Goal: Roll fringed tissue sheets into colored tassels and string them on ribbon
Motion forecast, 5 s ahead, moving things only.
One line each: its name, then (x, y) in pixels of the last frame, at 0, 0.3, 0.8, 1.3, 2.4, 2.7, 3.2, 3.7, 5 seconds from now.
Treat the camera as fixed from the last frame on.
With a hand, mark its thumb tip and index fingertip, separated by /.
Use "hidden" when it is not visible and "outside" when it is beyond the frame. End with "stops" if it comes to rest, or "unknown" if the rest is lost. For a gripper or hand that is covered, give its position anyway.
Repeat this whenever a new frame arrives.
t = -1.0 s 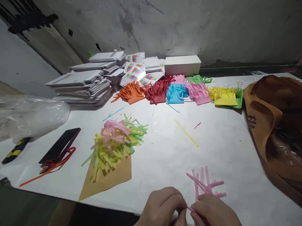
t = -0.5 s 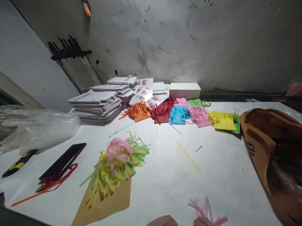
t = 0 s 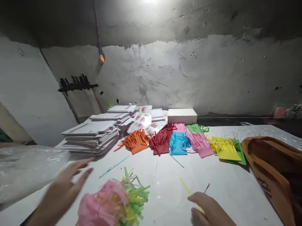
bunch of blue fringed tissue sheets: (178, 144) (178, 144) (177, 146) (177, 145) (176, 147) (177, 147) (178, 152) (180, 153) hidden
left hand: (95, 166)/(96, 161) (164, 163)/(166, 162) (172, 148)/(171, 146) (176, 158)/(175, 158) (174, 153)/(173, 153) (174, 154)/(173, 154) (175, 153)/(174, 151) (177, 154)/(176, 151) (181, 140)/(180, 137)
right hand: (191, 199)/(185, 192) (173, 157)/(174, 153) (176, 155)/(176, 152) (173, 152)/(173, 148) (174, 153)/(173, 148) (179, 159)/(171, 151) (179, 159)/(181, 157) (179, 160)/(180, 161) unknown

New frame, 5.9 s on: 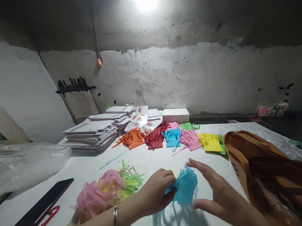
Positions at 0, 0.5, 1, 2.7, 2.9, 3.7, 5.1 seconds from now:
bunch of blue fringed tissue sheets: (185, 186) outside outside outside outside outside (162, 219)
left hand: (174, 190)/(174, 193) outside outside outside outside outside outside
right hand: (194, 200)/(189, 163) outside outside outside/(216, 225) unknown

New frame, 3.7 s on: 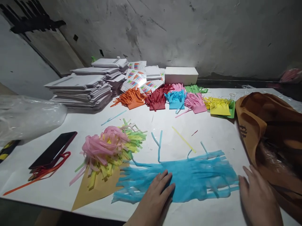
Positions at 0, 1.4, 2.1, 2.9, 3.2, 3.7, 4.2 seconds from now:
bunch of blue fringed tissue sheets: (178, 181) (168, 174) stops
blue fringed tissue tassel: hidden (178, 185) (172, 171) (174, 171) (174, 168) (171, 166) (174, 173)
left hand: (167, 194)/(176, 186) (168, 184)/(171, 188) (163, 168)/(165, 168) (168, 180)/(169, 179) (163, 166)/(162, 172) (166, 168)/(164, 167) (165, 175)/(166, 178)
right hand: (232, 176)/(234, 164) (189, 186)/(185, 183) (183, 180)/(177, 176) (184, 175)/(180, 178) (182, 163)/(184, 172) (178, 169)/(174, 171) (186, 172)/(181, 175)

